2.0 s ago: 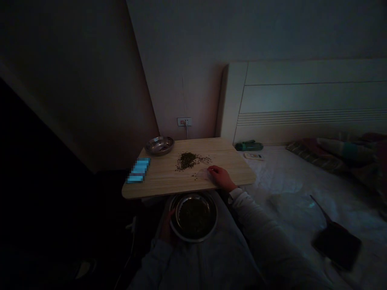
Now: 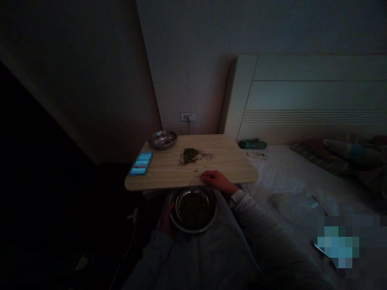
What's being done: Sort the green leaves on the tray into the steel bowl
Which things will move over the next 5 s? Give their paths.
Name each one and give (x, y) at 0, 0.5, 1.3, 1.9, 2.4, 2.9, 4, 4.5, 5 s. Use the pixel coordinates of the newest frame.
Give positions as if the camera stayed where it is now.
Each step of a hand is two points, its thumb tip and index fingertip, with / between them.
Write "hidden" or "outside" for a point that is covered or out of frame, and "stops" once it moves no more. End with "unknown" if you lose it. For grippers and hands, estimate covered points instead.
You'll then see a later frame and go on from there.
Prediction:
small clear plastic scraper: (197, 181) (205, 171) (207, 167) (204, 170) (200, 176) (202, 172) (201, 170) (200, 172) (195, 174)
right hand: (202, 178)/(200, 179) (211, 170)/(209, 172) (213, 166)/(211, 167) (210, 168)/(207, 170) (206, 173)/(203, 175) (208, 169)/(205, 171) (208, 167)/(205, 169) (207, 169)/(204, 171) (202, 170)/(200, 171)

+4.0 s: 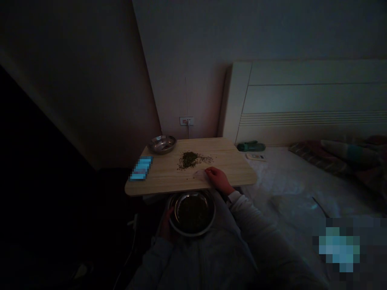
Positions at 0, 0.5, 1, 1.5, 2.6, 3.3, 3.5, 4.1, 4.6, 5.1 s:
small clear plastic scraper: (200, 174) (199, 176) (195, 177) (190, 176) (204, 171) (201, 174) (199, 175) (199, 178) (198, 181) (204, 176)
right hand: (207, 171)/(204, 173) (206, 173)/(203, 174) (201, 174)/(199, 175) (196, 172)/(194, 173) (210, 168)/(208, 170) (207, 170)/(204, 171) (206, 171)/(203, 172) (206, 174)/(203, 176) (205, 179)/(202, 180) (210, 175)/(208, 176)

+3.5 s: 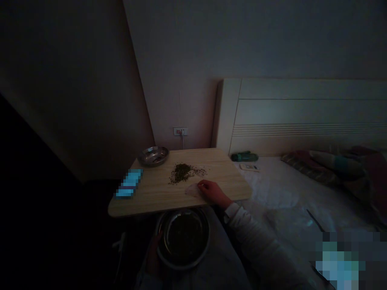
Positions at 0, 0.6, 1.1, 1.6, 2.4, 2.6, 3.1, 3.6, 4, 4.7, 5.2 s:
small clear plastic scraper: (192, 190) (192, 194) (190, 197) (197, 191) (193, 192) (191, 195) (186, 196) (178, 199) (194, 183) (199, 173) (191, 173)
right hand: (198, 186)/(196, 187) (199, 190)/(196, 191) (197, 195)/(195, 196) (203, 190)/(201, 191) (200, 191)/(198, 192) (198, 192)/(196, 193) (193, 193)/(191, 194) (185, 199)/(183, 199) (199, 182)/(199, 184) (203, 171)/(203, 172) (195, 172)/(195, 172)

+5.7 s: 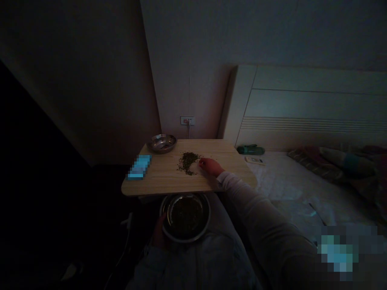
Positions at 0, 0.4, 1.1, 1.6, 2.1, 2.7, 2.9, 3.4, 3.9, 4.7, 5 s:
small clear plastic scraper: (195, 167) (192, 170) (203, 176) (203, 180) (205, 178) (198, 183) (196, 185) (196, 182) (197, 177) (192, 178) (188, 179)
right hand: (199, 164)/(198, 165) (196, 168)/(196, 168) (208, 173)/(206, 175) (208, 178)/(207, 180) (211, 177)/(210, 180) (204, 183)/(203, 185) (201, 184)/(201, 186) (201, 181)/(200, 183) (202, 176)/(200, 179) (198, 178)/(197, 181) (193, 178)/(193, 181)

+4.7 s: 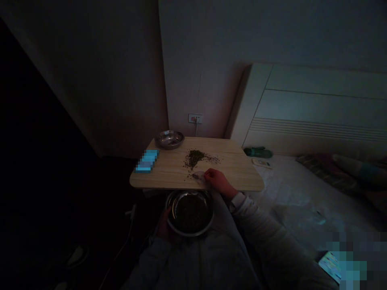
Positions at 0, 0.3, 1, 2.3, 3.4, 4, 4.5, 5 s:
small clear plastic scraper: (198, 176) (195, 176) (199, 176) (206, 171) (205, 174) (203, 175) (201, 179) (200, 179)
right hand: (204, 176)/(203, 178) (199, 176)/(199, 178) (204, 175)/(204, 178) (211, 170)/(210, 173) (210, 171)/(210, 175) (208, 172)/(209, 175) (206, 175)/(206, 179) (205, 176)/(206, 180)

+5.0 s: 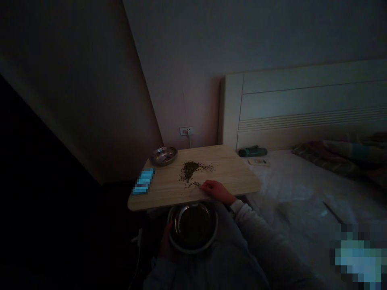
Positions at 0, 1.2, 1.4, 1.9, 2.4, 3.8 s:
small clear plastic scraper: (197, 192) (188, 186) (187, 189) (183, 191) (179, 200) (204, 184)
steel bowl of green leaves: (193, 226) (188, 227) (187, 228) (184, 228) (184, 228) (198, 228)
left hand: (174, 223)/(177, 214) (168, 224)/(173, 215) (168, 224)/(172, 215) (164, 223)/(169, 217) (164, 222)/(168, 218) (179, 220)/(182, 215)
right hand: (201, 188)/(203, 192) (193, 184)/(195, 187) (192, 185)/(193, 188) (187, 188)/(188, 188) (183, 197)/(183, 198) (208, 181)/(208, 184)

